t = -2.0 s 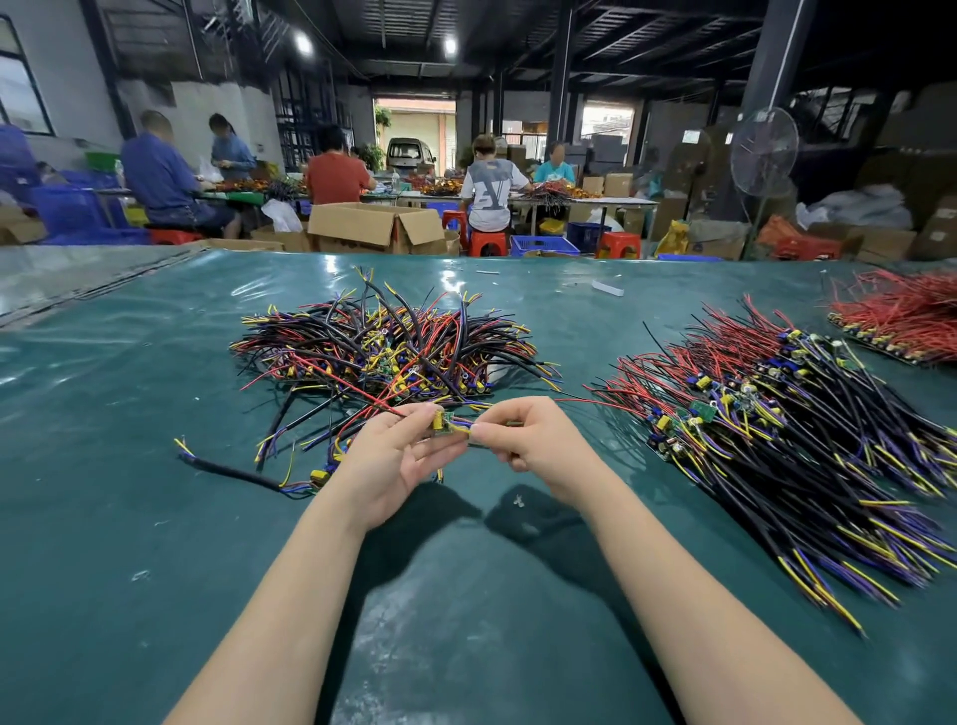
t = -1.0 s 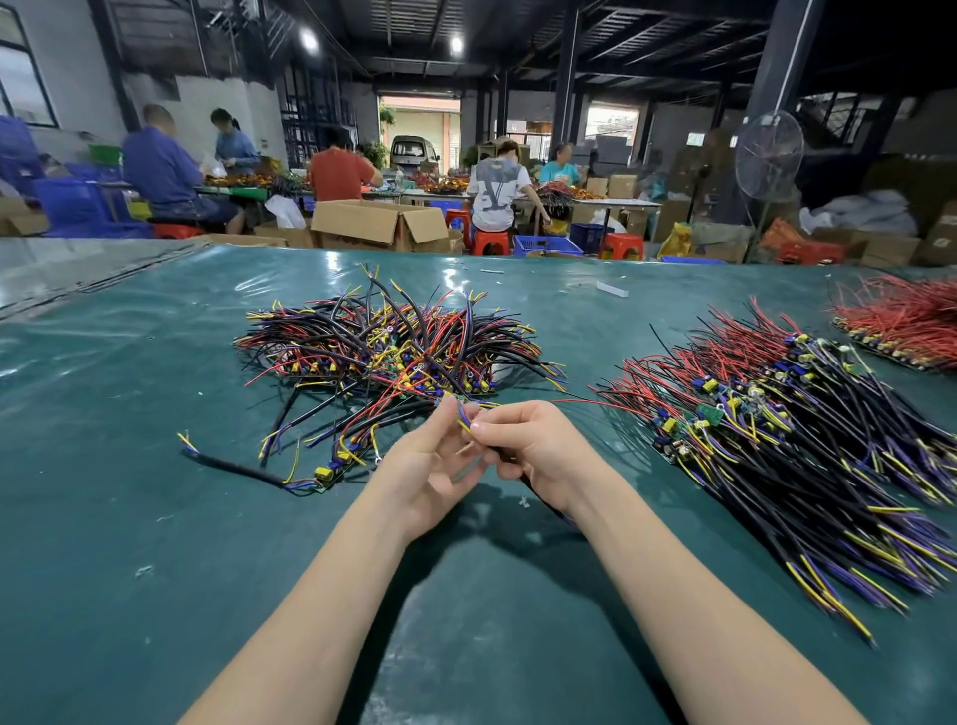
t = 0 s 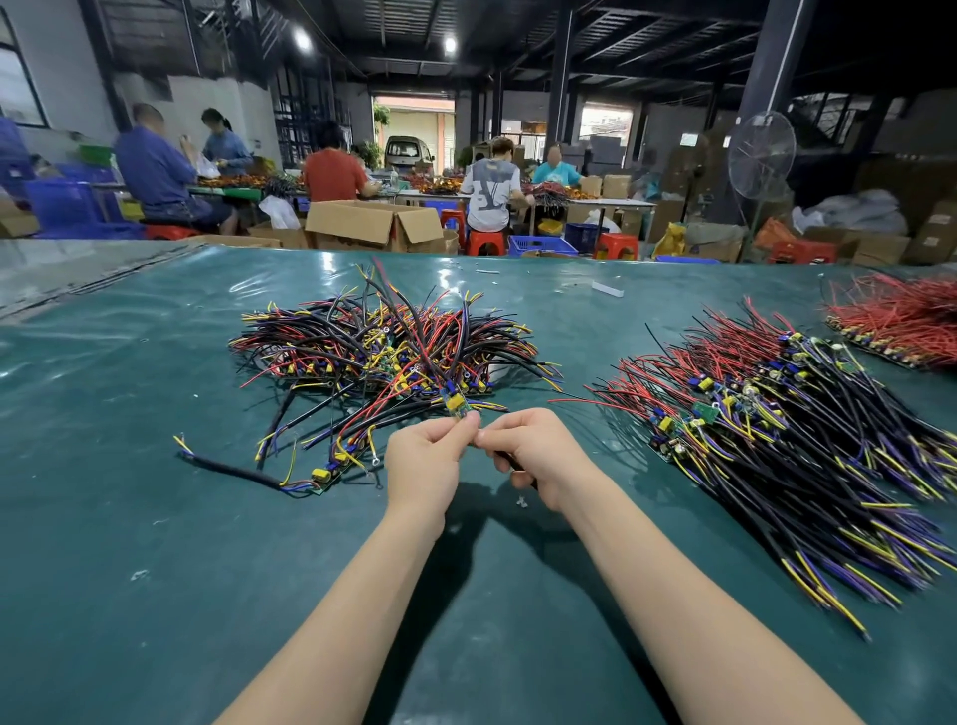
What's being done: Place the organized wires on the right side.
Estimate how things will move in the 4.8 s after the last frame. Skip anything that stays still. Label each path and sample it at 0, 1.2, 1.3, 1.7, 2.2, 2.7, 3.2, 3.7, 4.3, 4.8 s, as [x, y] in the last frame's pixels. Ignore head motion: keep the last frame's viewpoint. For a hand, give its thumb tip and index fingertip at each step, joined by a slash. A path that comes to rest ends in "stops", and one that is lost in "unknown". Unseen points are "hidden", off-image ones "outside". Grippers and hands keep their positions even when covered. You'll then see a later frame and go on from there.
wire harness with small circuit board: [456, 404] [363, 374] [328, 380] [291, 395] [272, 401] [275, 407] [489, 431] [500, 436] [502, 437] [498, 454]
left hand: [474, 414]/[482, 439] [377, 378]/[384, 387] [350, 380]/[356, 388] [315, 392]/[325, 396] [296, 396]/[308, 405] [311, 401]/[303, 415] [491, 455]/[489, 466] [480, 445]/[487, 460] [485, 443]/[495, 462] [472, 464]/[481, 482]
right hand: [473, 443]/[481, 449] [418, 454]/[407, 470] [424, 455]/[420, 477] [418, 453]/[443, 479] [424, 442]/[464, 467] [392, 532]/[427, 540] [494, 405]/[492, 418] [495, 412]/[488, 425] [523, 399]/[527, 403] [608, 385]/[603, 390]

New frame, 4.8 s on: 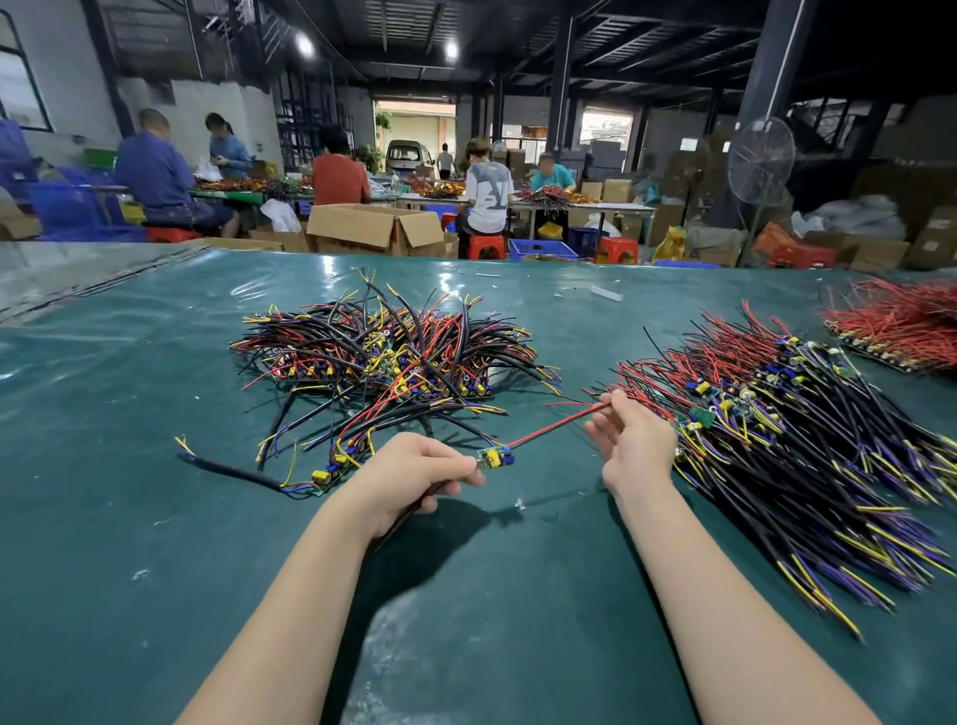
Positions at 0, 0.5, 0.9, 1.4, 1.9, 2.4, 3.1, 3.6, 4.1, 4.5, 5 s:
wire harness with small circuit board: [496, 456] [484, 432] [511, 460] [473, 409] [490, 403] [508, 397] [603, 392] [605, 396] [599, 399] [602, 404] [509, 407]
left hand: [471, 466]/[479, 484] [467, 442]/[477, 456] [491, 476]/[500, 498] [466, 422]/[477, 430] [482, 440]/[493, 449] [492, 437]/[509, 452] [508, 501]/[516, 515] [492, 486]/[500, 509] [544, 478]/[552, 494] [551, 497]/[556, 515] [482, 434]/[492, 452]
right hand: [606, 388]/[601, 393] [485, 419]/[489, 422] [560, 399]/[575, 398] [465, 416]/[468, 432] [475, 413]/[487, 427] [493, 398]/[497, 410] [590, 385]/[592, 395] [592, 391]/[595, 400] [590, 390]/[589, 400] [592, 396]/[591, 405] [504, 410]/[504, 421]

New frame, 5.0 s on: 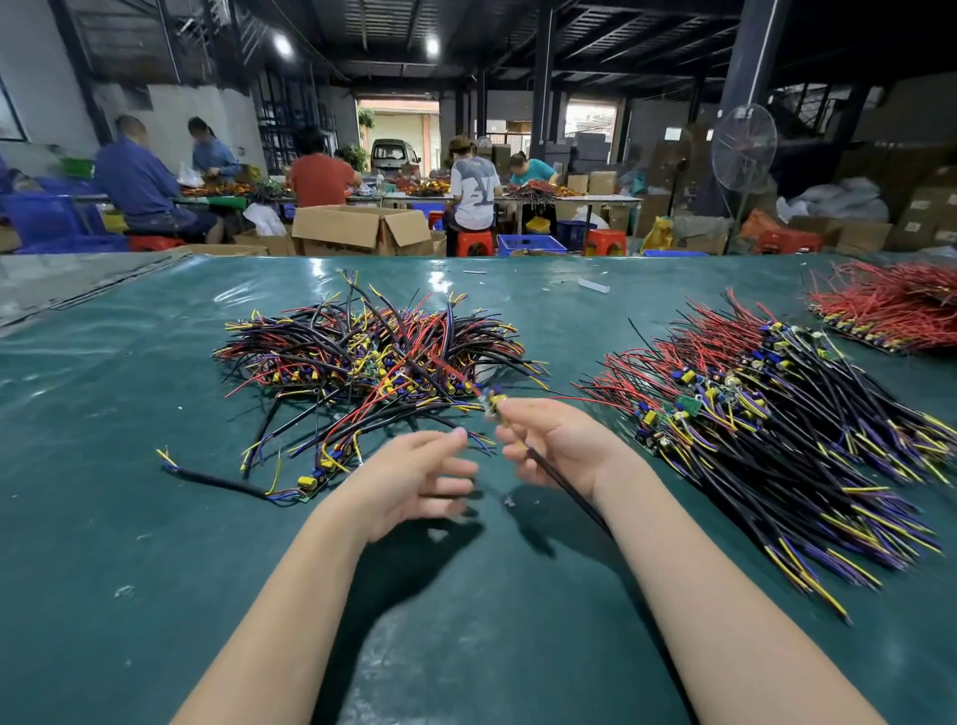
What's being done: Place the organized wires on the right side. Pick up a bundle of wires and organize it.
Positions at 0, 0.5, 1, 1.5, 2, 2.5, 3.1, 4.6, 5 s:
wire harness with small circuit board: [493, 405] [461, 439] [480, 410] [722, 372] hidden hidden hidden hidden hidden
wire harness with circuit board and ring terminal: hidden hidden hidden hidden [394, 432] [463, 416] [467, 432] [475, 439] [479, 446]
wire harness with small circuit board: [307, 484] [307, 484] [307, 484] [307, 484] [391, 474] [446, 454] [421, 444] hidden [360, 490]
wire harness with small circuit board: hidden hidden hidden hidden [398, 442] [448, 436] [439, 441] [402, 466] [405, 477]
left hand: [467, 433]/[479, 450] [467, 430]/[462, 440] [452, 404]/[464, 409] [409, 430]/[427, 423] [404, 396]/[418, 411] [458, 414]/[447, 407] [453, 437]/[462, 436] [433, 414]/[440, 438] [479, 432]/[500, 436]
right hand: [488, 408]/[489, 419] [458, 439]/[476, 463] [481, 398]/[479, 390] [682, 389]/[683, 361] [441, 447]/[441, 460] [445, 436]/[447, 410] [471, 429]/[473, 421] [474, 423]/[476, 422] [468, 420]/[465, 417]

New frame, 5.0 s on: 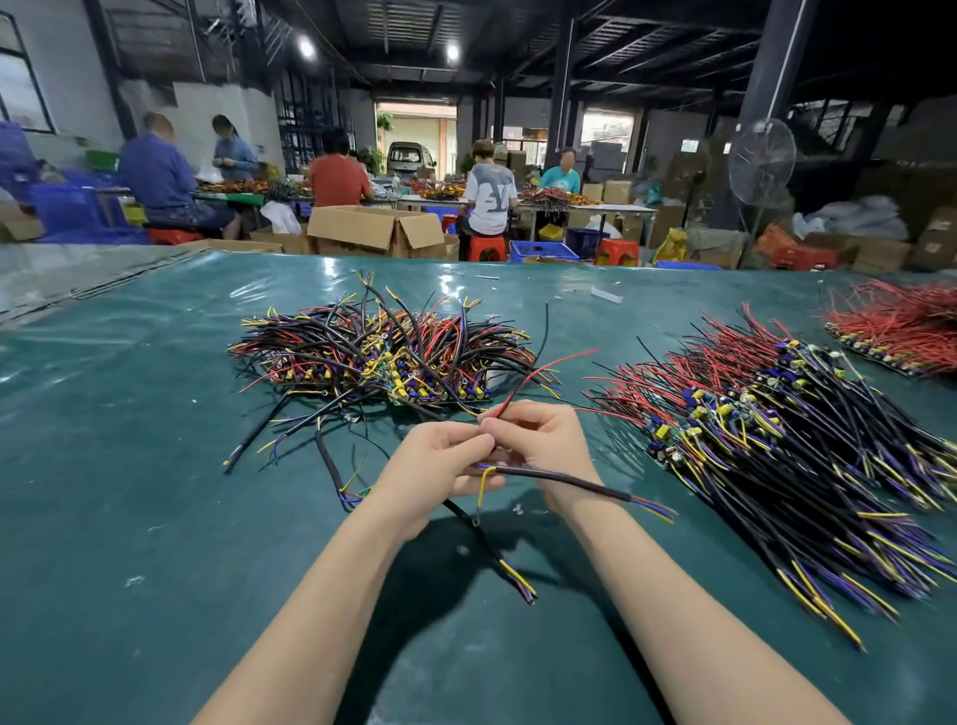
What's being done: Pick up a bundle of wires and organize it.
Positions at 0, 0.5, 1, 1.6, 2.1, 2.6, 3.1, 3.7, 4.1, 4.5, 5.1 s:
wire harness with circuit board and ring terminal: [490, 453] [522, 471] [519, 503] [498, 452] [490, 426] [449, 413] [454, 413] [435, 405] [440, 402] [459, 377] [425, 372]
left hand: [491, 439]/[513, 444] [527, 459]/[549, 464] [538, 479]/[550, 490] [508, 436]/[517, 447] [492, 416]/[493, 409] [449, 391]/[441, 408] [453, 392]/[445, 403] [423, 387]/[422, 399] [423, 383]/[424, 400] [453, 387]/[457, 387] [441, 382]/[451, 386]
right hand: [480, 426]/[478, 423] [573, 386]/[574, 386] [587, 374]/[598, 369] [486, 427]/[488, 437] [549, 381]/[549, 425] [466, 451]/[480, 455] [466, 462]/[486, 462] [455, 431]/[454, 430] [461, 423]/[461, 430] [475, 405]/[478, 418] [459, 425]/[454, 440]

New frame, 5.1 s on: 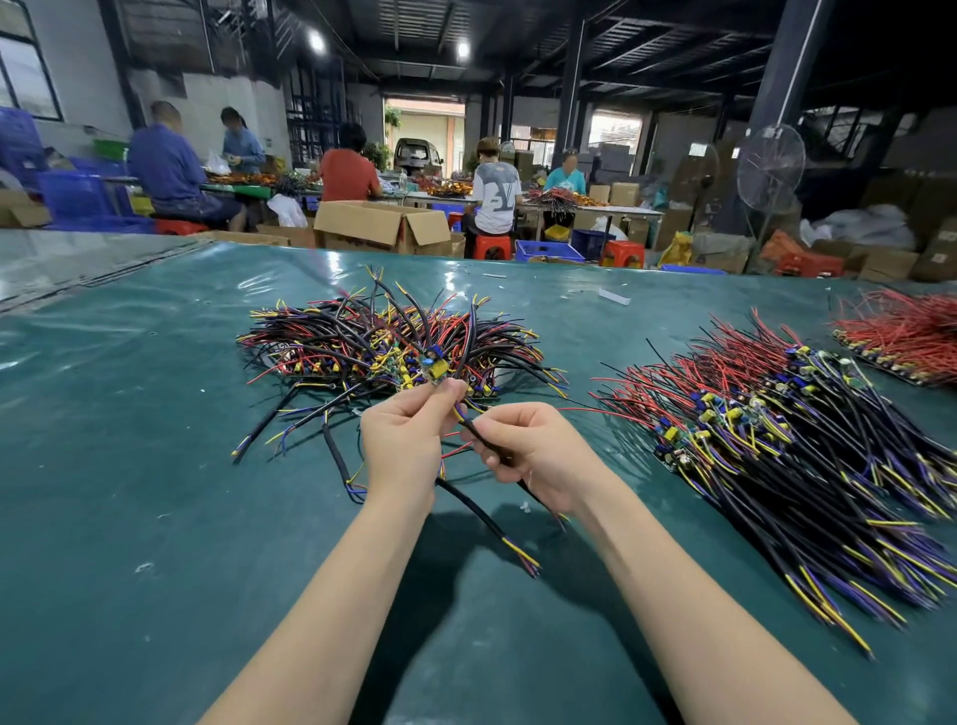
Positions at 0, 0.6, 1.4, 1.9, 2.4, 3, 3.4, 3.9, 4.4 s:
wire harness with circuit board and ring terminal: [437, 368] [382, 367] [309, 370] [334, 375] [501, 435] [520, 454] [468, 402] [573, 357] [761, 363]
left hand: [452, 378]/[462, 383] [398, 374]/[402, 381] [327, 370]/[329, 380] [347, 380]/[354, 388] [490, 443]/[492, 469] [507, 467]/[503, 487] [467, 410]/[476, 430] [548, 430]/[547, 398] [546, 443]/[551, 428]
right hand: [468, 422]/[464, 436] [436, 432]/[450, 456] [443, 451]/[453, 476] [393, 565]/[437, 564] [494, 405]/[494, 415] [573, 387]/[574, 394] [595, 384]/[580, 398] [557, 362]/[571, 367] [751, 379]/[767, 381]

